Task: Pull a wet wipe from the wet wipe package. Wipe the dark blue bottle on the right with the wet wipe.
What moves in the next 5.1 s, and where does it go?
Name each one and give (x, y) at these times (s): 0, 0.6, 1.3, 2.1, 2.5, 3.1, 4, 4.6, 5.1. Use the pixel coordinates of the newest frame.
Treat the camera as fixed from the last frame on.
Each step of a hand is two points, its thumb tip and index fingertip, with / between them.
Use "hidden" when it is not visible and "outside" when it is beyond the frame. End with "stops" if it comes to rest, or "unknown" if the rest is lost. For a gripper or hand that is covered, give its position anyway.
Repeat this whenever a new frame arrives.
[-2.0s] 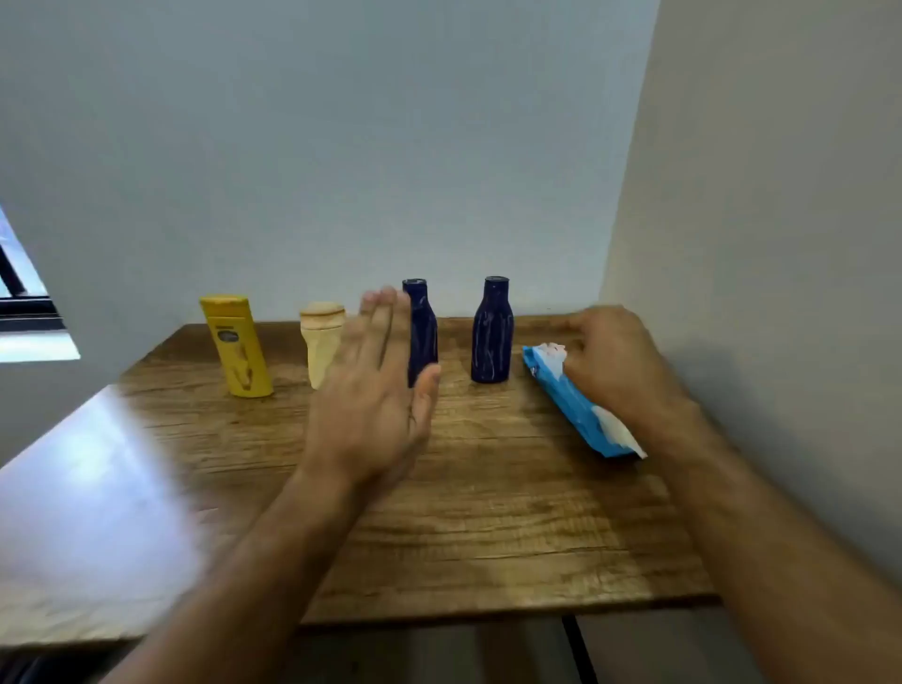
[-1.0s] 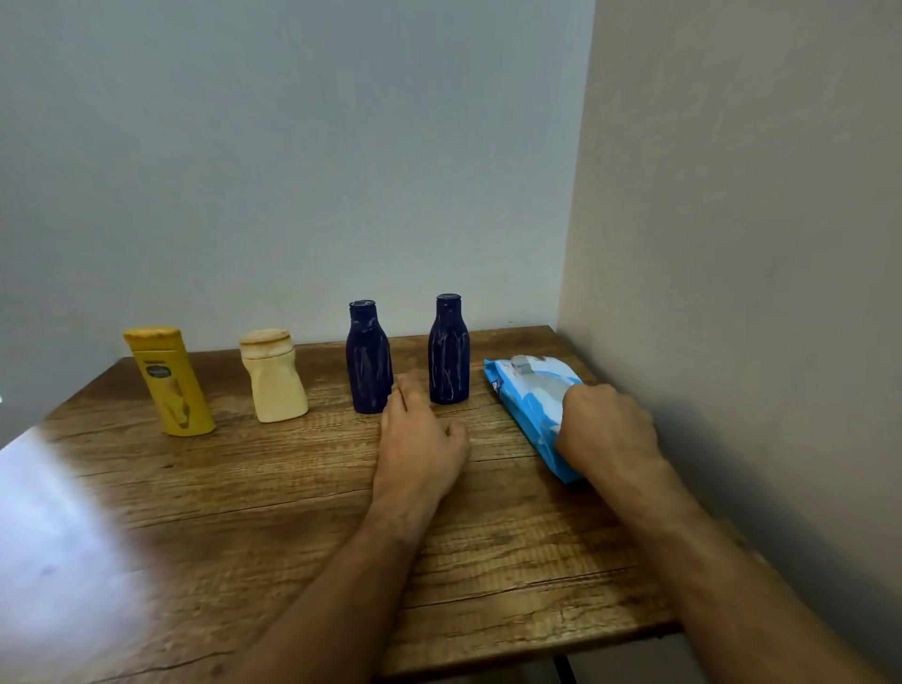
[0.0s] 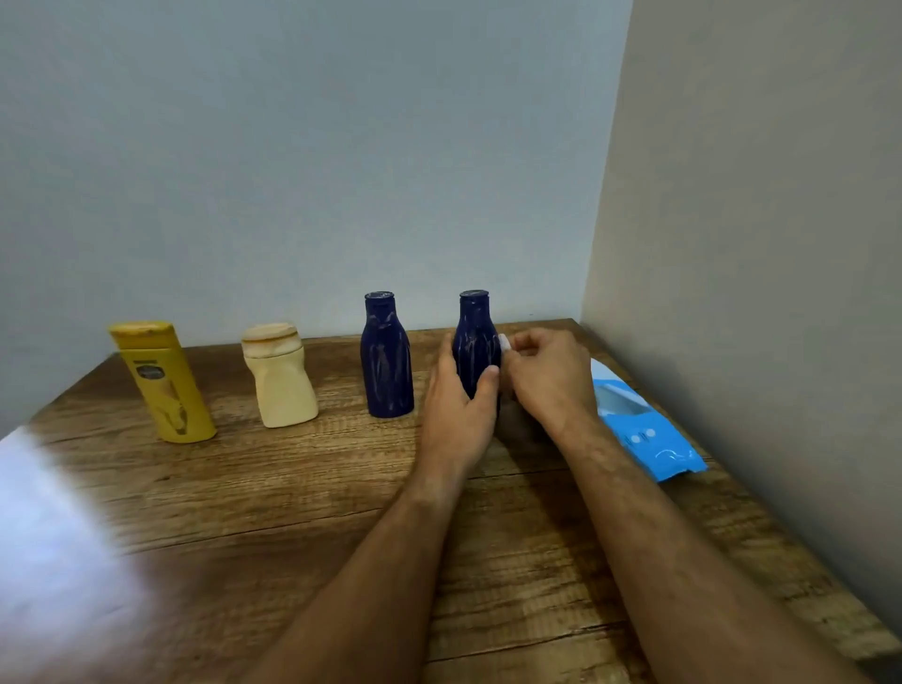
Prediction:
dark blue bottle: (475, 347) (306, 454) (257, 409) (291, 430) (317, 401) (298, 403) (324, 422) (333, 428) (320, 416)
white wet wipe: (503, 344) (398, 444) (315, 436) (306, 401) (323, 361) (317, 431) (325, 388) (336, 382) (323, 384)
left hand: (499, 362)/(477, 327) (260, 421)/(312, 413) (240, 374)/(222, 338) (250, 377)/(310, 377) (290, 345)/(341, 352) (262, 350)/(319, 353) (295, 366)/(350, 361) (308, 368)/(361, 372) (293, 362)/(350, 361)
right hand: (500, 335)/(499, 345) (409, 429)/(408, 414) (321, 435)/(304, 439) (318, 381)/(309, 371) (337, 374)/(332, 339) (319, 446)/(301, 428) (336, 404)/(320, 374) (336, 399)/(324, 373) (327, 396)/(315, 371)

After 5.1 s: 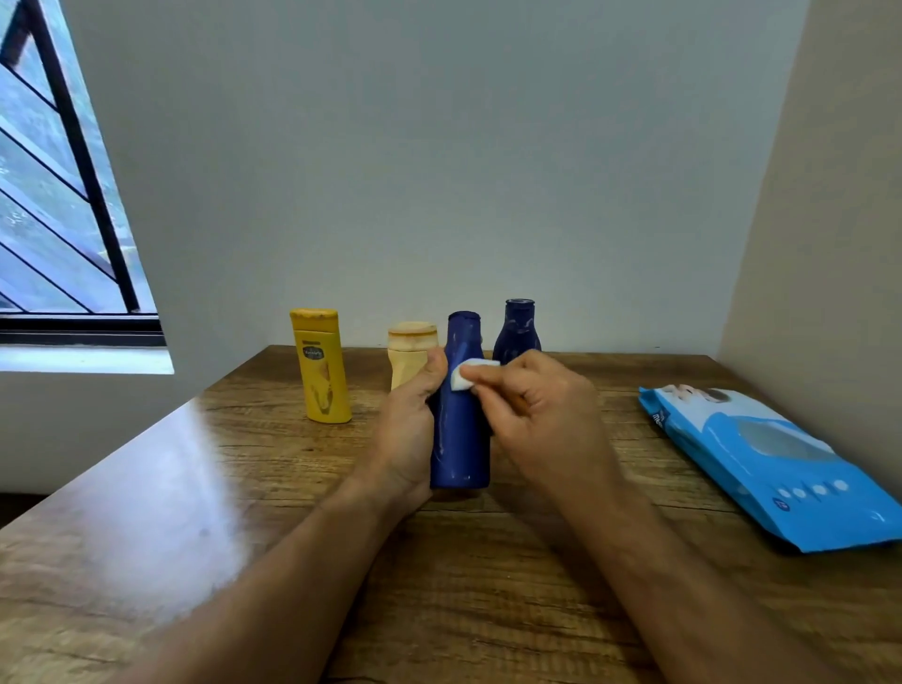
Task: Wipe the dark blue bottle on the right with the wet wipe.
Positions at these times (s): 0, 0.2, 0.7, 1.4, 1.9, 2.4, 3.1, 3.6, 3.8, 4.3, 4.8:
dark blue bottle: (461, 405) (448, 394) (461, 400) (471, 413) (474, 417) (476, 408) (470, 414) (462, 408) (451, 391) (438, 383) (457, 406)
white wet wipe: (471, 372) (457, 416) (473, 368) (486, 362) (503, 343) (503, 356) (504, 350) (489, 360) (463, 427) (447, 447) (453, 415)
left hand: (445, 348)/(493, 357) (430, 349)/(473, 347) (447, 353)/(484, 352) (465, 365)/(497, 360) (479, 370)/(505, 351) (507, 405)/(496, 334) (471, 368)/(513, 370) (445, 354)/(479, 351) (428, 348)/(457, 348) (413, 339)/(448, 349) (460, 349)/(493, 357)
right hand: (474, 384)/(464, 359) (463, 428)/(444, 410) (489, 376)/(479, 347) (489, 376)/(483, 355) (515, 362)/(508, 329) (513, 375)/(503, 346) (515, 365)/(503, 352) (499, 376)/(485, 349) (471, 430)/(454, 420) (455, 451)/(439, 440) (459, 420)/(445, 404)

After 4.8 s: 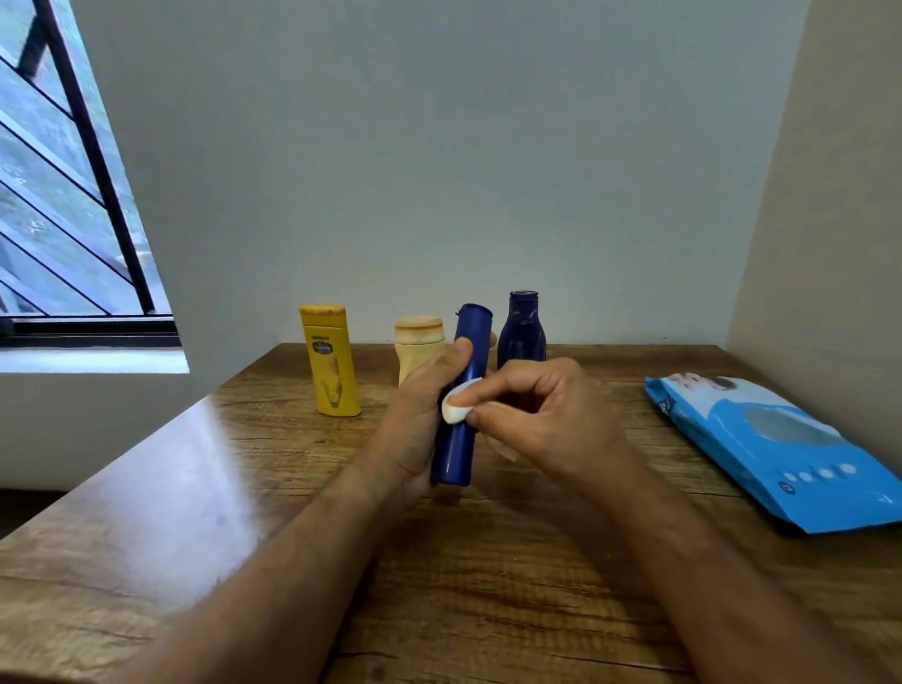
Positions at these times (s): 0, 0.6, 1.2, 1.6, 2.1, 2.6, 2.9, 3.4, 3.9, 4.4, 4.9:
dark blue bottle: (462, 395) (467, 386) (476, 379) (477, 389) (485, 396) (487, 400) (460, 379) (449, 370) (454, 366) (466, 375) (480, 391)
white wet wipe: (458, 402) (447, 427) (456, 431) (482, 365) (501, 337) (508, 330) (460, 420) (456, 403) (470, 372) (481, 347) (470, 378)
left hand: (464, 338)/(498, 347) (462, 337)/(500, 355) (439, 336)/(489, 354) (445, 333)/(498, 353) (458, 335)/(506, 359) (466, 341)/(512, 369) (445, 335)/(480, 350) (425, 329)/(456, 341) (426, 323)/(445, 323) (439, 330)/(465, 330) (461, 338)/(479, 333)
right hand: (464, 407)/(450, 392) (458, 429)/(440, 420) (467, 437)/(443, 428) (493, 380)/(477, 356) (510, 356)/(499, 332) (519, 345)/(509, 319) (471, 422)/(453, 410) (469, 417)/(453, 399) (482, 387)/(467, 364) (495, 367)/(481, 337) (482, 376)/(471, 353)

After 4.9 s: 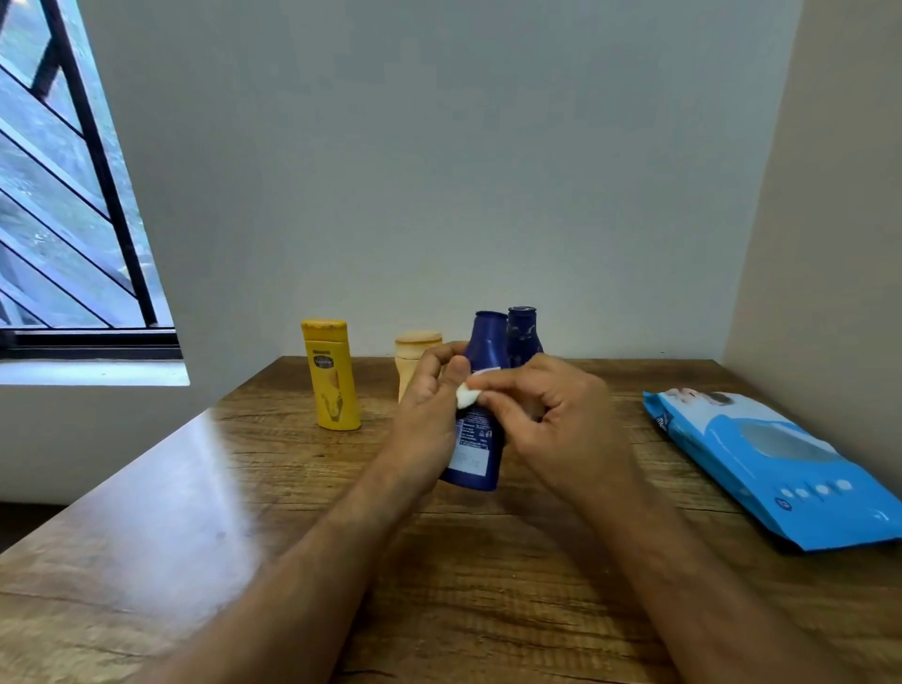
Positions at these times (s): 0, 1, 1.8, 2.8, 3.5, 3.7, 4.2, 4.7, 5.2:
dark blue bottle: (479, 406) (445, 388) (444, 386) (485, 399) (459, 383) (480, 404) (456, 387) (461, 391) (463, 395)
white wet wipe: (469, 394) (446, 417) (439, 446) (519, 352) (464, 407) (507, 354) (468, 396) (469, 409) (515, 357)
left hand: (461, 354)/(478, 349) (428, 334)/(477, 361) (436, 347)/(476, 358) (496, 360)/(502, 355) (445, 344)/(479, 355) (473, 359)/(508, 374) (443, 342)/(466, 349) (451, 352)/(463, 351) (463, 367)/(496, 358)
right hand: (481, 392)/(470, 370) (467, 433)/(445, 407) (446, 457)/(428, 436) (533, 354)/(527, 341) (478, 419)/(465, 408) (513, 373)/(506, 352) (482, 407)/(462, 386) (484, 414)/(468, 400) (526, 373)/(517, 348)

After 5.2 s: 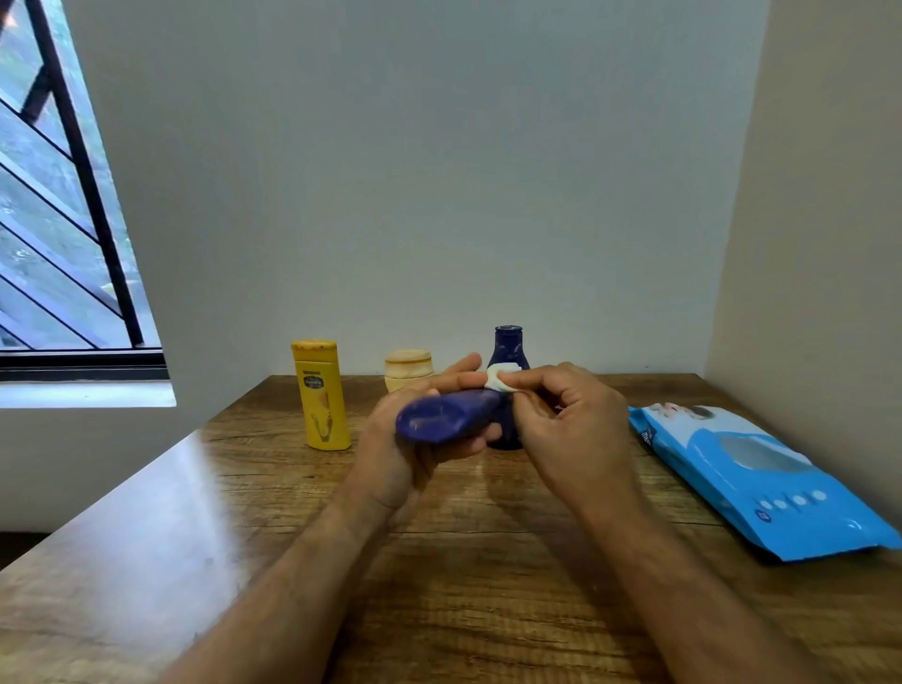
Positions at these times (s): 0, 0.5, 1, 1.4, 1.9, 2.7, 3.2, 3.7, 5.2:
dark blue bottle: (451, 415) (462, 406) (446, 428) (444, 415) (443, 413) (449, 409) (453, 413) (445, 420) (470, 426)
white wet wipe: (502, 377) (508, 399) (463, 403) (467, 404) (471, 399) (485, 385) (475, 383) (486, 397) (487, 402)
left hand: (451, 387)/(483, 378) (511, 424)/(487, 393) (471, 442)/(475, 395) (469, 436)/(469, 384) (469, 433)/(468, 384) (462, 429)/(467, 387) (468, 434)/(474, 386) (484, 452)/(483, 420) (490, 451)/(469, 408)
right hand: (513, 392)/(503, 368) (501, 392)/(493, 375) (477, 418)/(457, 393) (478, 419)/(459, 396) (482, 412)/(467, 391) (495, 402)/(484, 375) (489, 398)/(470, 370) (505, 400)/(479, 389) (492, 400)/(481, 399)

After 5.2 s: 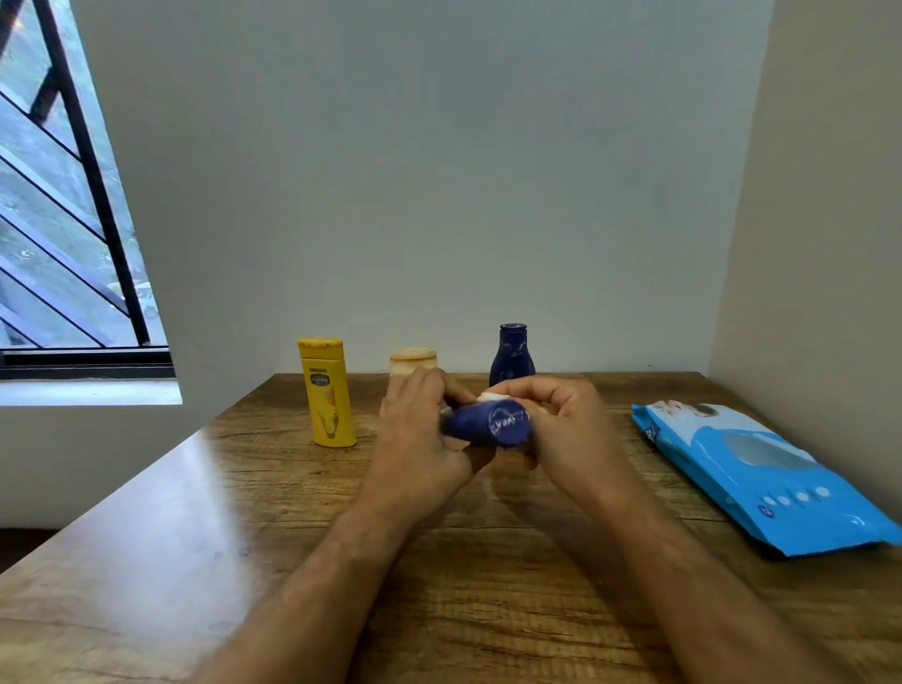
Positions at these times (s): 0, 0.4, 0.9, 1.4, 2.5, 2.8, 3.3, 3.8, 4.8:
dark blue bottle: (476, 422) (456, 411) (454, 418) (456, 415) (466, 429) (466, 435) (467, 422) (472, 401) (461, 414)
white wet wipe: (493, 398) (513, 376) (490, 391) (505, 371) (501, 382) (505, 392) (507, 394) (498, 387) (469, 439)
left hand: (496, 447)/(475, 404) (464, 453)/(456, 406) (454, 458)/(456, 416) (452, 450)/(452, 403) (496, 448)/(491, 370) (480, 402)/(505, 388) (515, 428)/(480, 362) (485, 432)/(470, 336) (480, 397)/(475, 386)
right hand: (498, 396)/(488, 395) (523, 377)/(510, 363) (506, 395)/(486, 378) (520, 379)/(506, 355) (500, 387)/(495, 360) (505, 382)/(500, 356) (506, 381)/(503, 356) (498, 386)/(493, 361) (475, 445)/(460, 432)

